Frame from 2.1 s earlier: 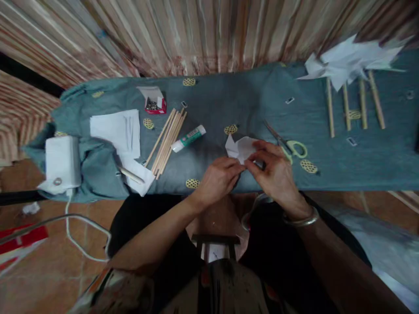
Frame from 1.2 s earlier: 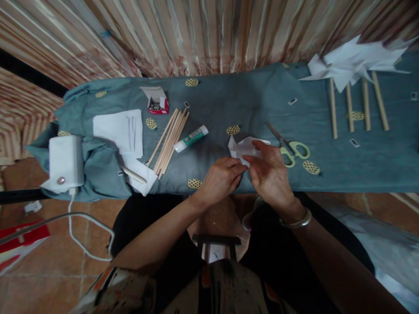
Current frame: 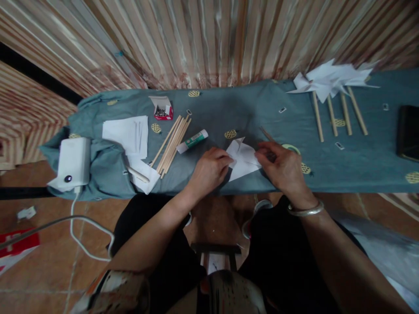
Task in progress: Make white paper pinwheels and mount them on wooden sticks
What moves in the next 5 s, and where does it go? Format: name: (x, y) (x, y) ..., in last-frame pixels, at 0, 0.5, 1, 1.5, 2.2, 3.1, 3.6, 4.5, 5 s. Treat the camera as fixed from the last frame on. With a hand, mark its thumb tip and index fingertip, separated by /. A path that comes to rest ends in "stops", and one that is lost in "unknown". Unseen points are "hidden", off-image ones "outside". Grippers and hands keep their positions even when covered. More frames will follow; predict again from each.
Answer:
left hand: (227, 164)/(233, 163) (241, 181)/(238, 173) (238, 177)/(235, 177) (234, 178)/(232, 178) (237, 182)/(241, 176) (239, 182)/(240, 179) stops
right hand: (258, 153)/(255, 146) (257, 161)/(255, 155) (263, 163)/(254, 160) (258, 174)/(248, 172) (245, 171)/(241, 172) (241, 168)/(240, 171) (241, 168)/(240, 171) (241, 170)/(237, 168) (241, 175)/(232, 172)

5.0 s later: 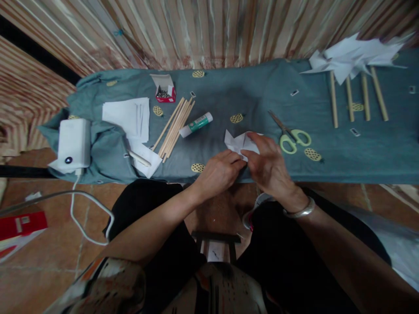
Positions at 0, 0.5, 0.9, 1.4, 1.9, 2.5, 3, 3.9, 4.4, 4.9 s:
white paper pinwheel: (240, 144) (242, 145) (244, 148) (241, 140) (235, 137) (230, 134) (232, 135) (234, 140) (231, 141) (228, 142)
left hand: (241, 168)/(244, 167) (242, 168)/(244, 167) (241, 169)/(247, 166) (225, 136)/(209, 114) (238, 136)/(231, 138) (227, 131)/(226, 134) (234, 134)/(229, 135) (233, 138)/(231, 139) (233, 137)/(232, 139) (234, 141)/(232, 140)
right hand: (246, 160)/(236, 157) (254, 153)/(244, 141) (254, 146)/(259, 128) (254, 130)/(262, 115) (250, 127)/(256, 114) (238, 133)/(245, 122) (239, 137)/(243, 123) (250, 133)/(246, 133) (251, 140)/(237, 134) (246, 143)/(234, 136)

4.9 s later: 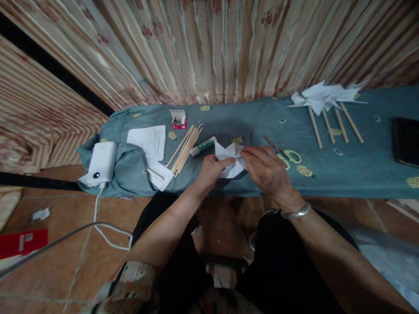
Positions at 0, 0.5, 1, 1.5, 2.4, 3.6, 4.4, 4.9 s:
right hand: (246, 160)/(236, 155) (245, 161)/(236, 156) (243, 163)/(234, 157) (250, 149)/(249, 144) (243, 153)/(242, 155) (247, 150)/(245, 169) (246, 151)/(246, 166) (243, 154)/(240, 163)

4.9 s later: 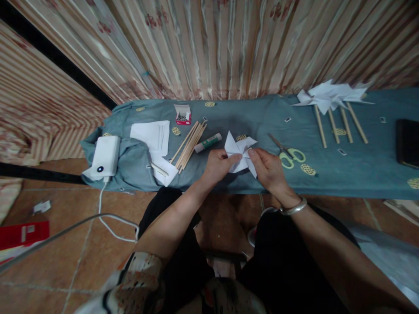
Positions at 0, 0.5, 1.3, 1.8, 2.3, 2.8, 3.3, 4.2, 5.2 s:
white paper pinwheel: (241, 154) (241, 152) (242, 152) (237, 149) (240, 152) (241, 154) (240, 153) (243, 147) (246, 144)
left hand: (242, 156)/(240, 158) (241, 152)/(241, 155) (241, 154)/(241, 155) (237, 150)/(237, 150) (243, 153)/(241, 154) (244, 155)/(242, 156) (244, 153)/(243, 156) (243, 147)/(242, 149) (247, 145)/(245, 145)
right hand: (249, 151)/(245, 160) (254, 149)/(249, 158) (253, 150)/(249, 158) (253, 152)/(253, 149) (257, 154)/(248, 151) (257, 157)/(246, 153) (259, 158)/(248, 152) (256, 144)/(248, 151) (249, 142)/(250, 144)

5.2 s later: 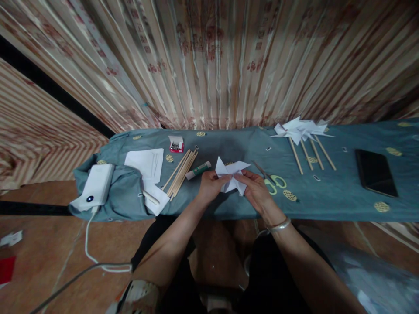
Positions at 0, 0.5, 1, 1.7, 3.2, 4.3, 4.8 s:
left hand: (234, 176)/(232, 176) (230, 174)/(229, 175) (227, 174)/(225, 175) (226, 174)/(224, 174) (227, 172)/(226, 174) (226, 172)/(226, 174) (227, 174)/(226, 178)
right hand: (234, 175)/(236, 174) (230, 178)/(229, 176) (226, 178)/(228, 177) (224, 176)/(227, 176) (236, 169)/(234, 180) (234, 170)/(230, 178) (229, 175)/(231, 173)

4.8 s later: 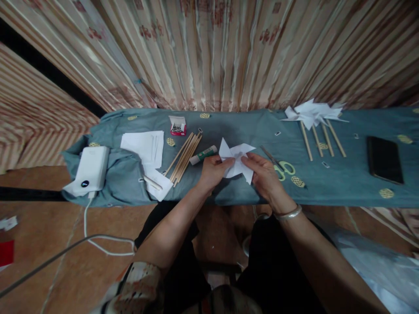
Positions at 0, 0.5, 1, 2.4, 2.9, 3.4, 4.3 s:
white paper pinwheel: (236, 160) (236, 165) (233, 166) (167, 132) (167, 133) (157, 134) (215, 152)
left hand: (235, 159)/(234, 163) (236, 164)/(234, 170) (234, 166)/(231, 170) (168, 133)/(170, 136) (167, 135)/(169, 137) (157, 134)/(161, 138) (216, 152)/(215, 154)
right hand: (241, 159)/(240, 157) (234, 166)/(240, 158) (230, 166)/(239, 160) unknown

